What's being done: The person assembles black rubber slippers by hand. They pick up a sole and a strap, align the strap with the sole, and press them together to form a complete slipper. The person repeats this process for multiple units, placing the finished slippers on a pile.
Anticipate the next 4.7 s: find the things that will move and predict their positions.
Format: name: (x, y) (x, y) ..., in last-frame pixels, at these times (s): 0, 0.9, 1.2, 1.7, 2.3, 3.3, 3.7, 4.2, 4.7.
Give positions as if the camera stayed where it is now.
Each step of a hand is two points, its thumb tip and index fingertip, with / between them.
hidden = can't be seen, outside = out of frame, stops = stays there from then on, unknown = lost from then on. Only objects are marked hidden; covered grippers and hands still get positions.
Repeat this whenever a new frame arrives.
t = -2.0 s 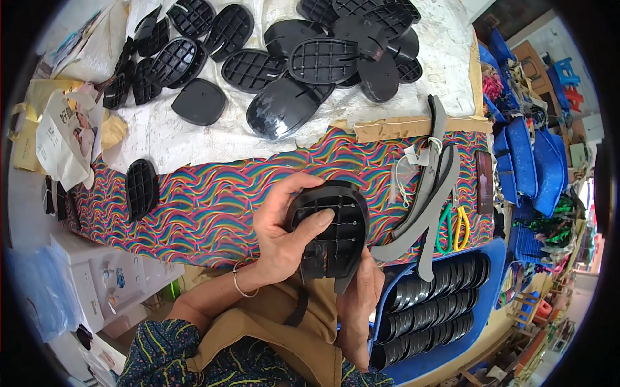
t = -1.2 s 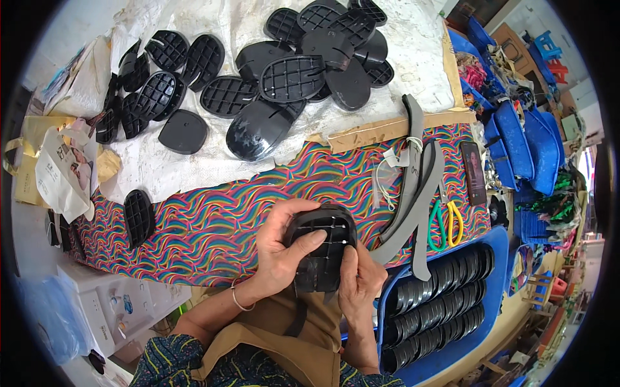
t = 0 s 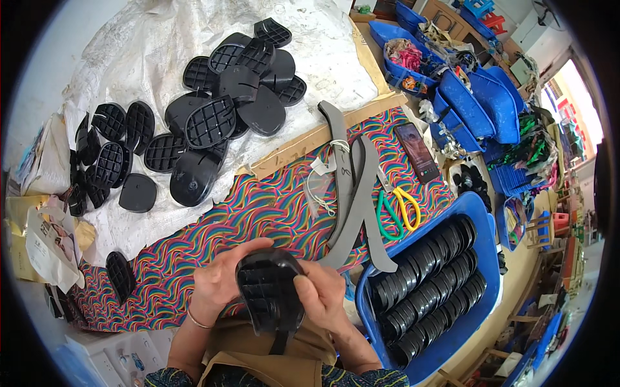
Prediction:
black rubber sole: (270, 288) (316, 255) (313, 258) (307, 270) (293, 264) (275, 294) (273, 285) (273, 276) (270, 271)
left hand: (214, 275)/(266, 239) (280, 259)/(299, 258) (286, 264)/(283, 255) (284, 250)/(284, 242) (268, 257)/(274, 241) (275, 288)/(281, 268) (268, 275)/(277, 260) (267, 267)/(267, 251) (260, 263)/(261, 248)
right hand: (295, 276)/(290, 259) (354, 250)/(337, 241) (350, 252)/(334, 246) (339, 261)/(327, 253) (321, 261)/(317, 246) (295, 271)/(291, 262) (298, 267)/(292, 255) (309, 258)/(303, 239) (306, 258)/(298, 229)

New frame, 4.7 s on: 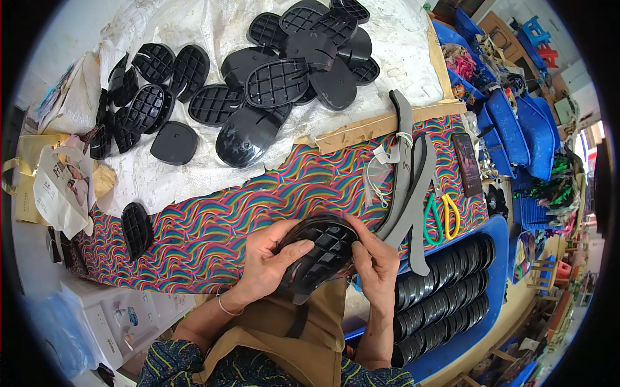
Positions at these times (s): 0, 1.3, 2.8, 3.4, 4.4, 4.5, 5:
black rubber sole: (316, 253) (328, 252) (314, 240) (322, 235) (329, 227) (328, 233) (320, 217)
left hand: (309, 244)/(311, 227) (305, 256)/(318, 191) (309, 243)/(299, 192) (310, 244)/(312, 220) (310, 225)/(301, 215) (307, 223)/(300, 206) (300, 227)/(305, 202)
right hand: (355, 246)/(353, 215) (344, 264)/(345, 244) (324, 251)/(329, 229) (323, 247)/(330, 225) (335, 231)/(345, 215) (342, 229)/(350, 214) (352, 230)/(356, 210)

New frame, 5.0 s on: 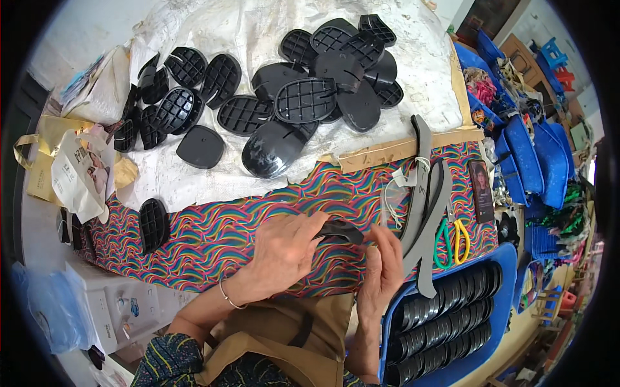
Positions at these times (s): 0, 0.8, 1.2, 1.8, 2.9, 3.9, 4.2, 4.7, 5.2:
black rubber sole: (337, 232) (344, 236) (332, 234) (332, 238) (324, 233) (359, 250) (357, 254) (353, 261) (352, 258)
left hand: (317, 240)/(324, 217) (323, 245)/(338, 229) (322, 236)/(331, 228) (316, 239)/(324, 232) (314, 238)/(325, 225) (321, 230)/(339, 215) (331, 238)/(338, 243) (340, 236)/(353, 236) (337, 258)/(353, 224)
right hand: (366, 247)/(372, 229) (349, 245)/(357, 236) (344, 241)/(355, 244) (346, 246)/(366, 240) (346, 252)/(354, 242) (392, 262)/(376, 243) (388, 269)/(375, 245) (389, 270)/(371, 248) (391, 262)/(372, 247)

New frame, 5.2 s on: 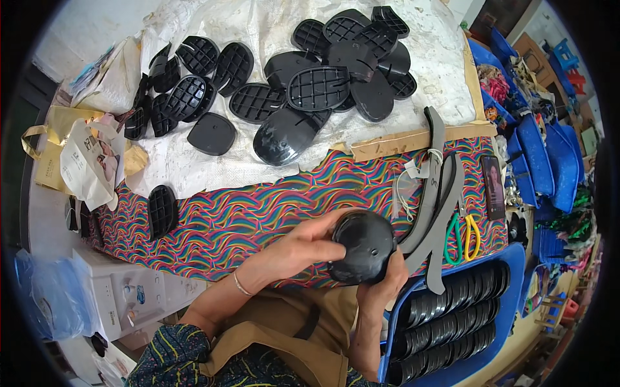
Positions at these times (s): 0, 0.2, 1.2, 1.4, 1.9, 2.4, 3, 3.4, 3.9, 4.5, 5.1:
black rubber sole: (361, 248) (360, 242) (346, 253) (342, 256) (334, 264) (330, 264) (319, 248) (321, 249) (319, 237) (313, 228) (305, 221)
left hand: (346, 247)/(363, 214) (339, 265)/(346, 209) (330, 218)/(342, 225) (336, 226)/(340, 230) (333, 243)/(340, 241) (328, 237)/(343, 235) (308, 224)/(338, 206) (317, 233)/(343, 214) (305, 207)/(331, 193) (296, 188)/(323, 183) (282, 176)/(310, 171)
right hand: (400, 254)/(381, 238) (397, 248)/(377, 235) (378, 258)/(363, 246) (373, 257)/(356, 249) (361, 258)/(346, 255) (357, 253)/(345, 258) (357, 241)/(339, 232) (348, 239)/(333, 244) (351, 241)/(339, 238) (355, 237)/(342, 230) (322, 265)/(317, 271)

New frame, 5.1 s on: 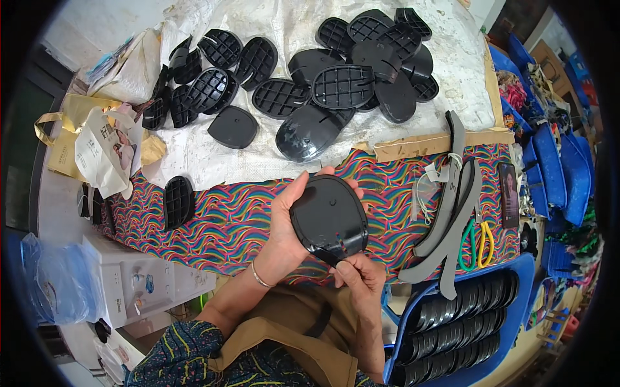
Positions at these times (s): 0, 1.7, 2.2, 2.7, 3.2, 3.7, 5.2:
black rubber sole: (329, 219) (178, 195) (181, 197) (172, 205) (165, 205) stops
left hand: (305, 172)/(333, 169) (198, 195)/(170, 168) (201, 202)/(177, 173) (179, 220)/(172, 177) (294, 207)/(302, 183) (430, 228)/(444, 220) (441, 219)/(449, 218)
right hand: (339, 264)/(333, 270) (346, 253)/(342, 263) (345, 257)/(342, 260) (345, 260)/(341, 261) (448, 228)/(461, 231) (447, 229)/(460, 233) (447, 233)/(461, 233)

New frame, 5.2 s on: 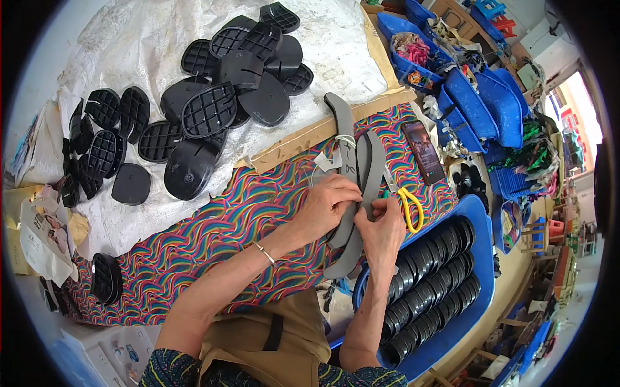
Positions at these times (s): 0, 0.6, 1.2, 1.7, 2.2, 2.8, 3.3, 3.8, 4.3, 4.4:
gray curved strap: (368, 200) (368, 201) (375, 207) (501, 218) (301, 240) (238, 301) (209, 265) (249, 253) (253, 279) (255, 282)
gray curved strap with black side: hidden (355, 242) (361, 227) (370, 204) stops
left hand: (348, 202)/(358, 198) (348, 204)/(359, 199) (357, 211)/(361, 203) (360, 210)/(365, 202) (309, 224)/(329, 217) (123, 235)/(162, 215) (231, 257)/(238, 261) (212, 149)/(206, 123) (230, 115)/(227, 78) (226, 114)/(224, 79)
right hand: (363, 213)/(379, 206) (368, 210)/(378, 208) (379, 216)/(380, 212) (511, 208)/(515, 196) (308, 281)/(304, 254) (319, 297)/(301, 287) (275, 246)/(269, 226) (221, 179)/(216, 179) (212, 199)/(212, 192) (211, 198)/(212, 193)

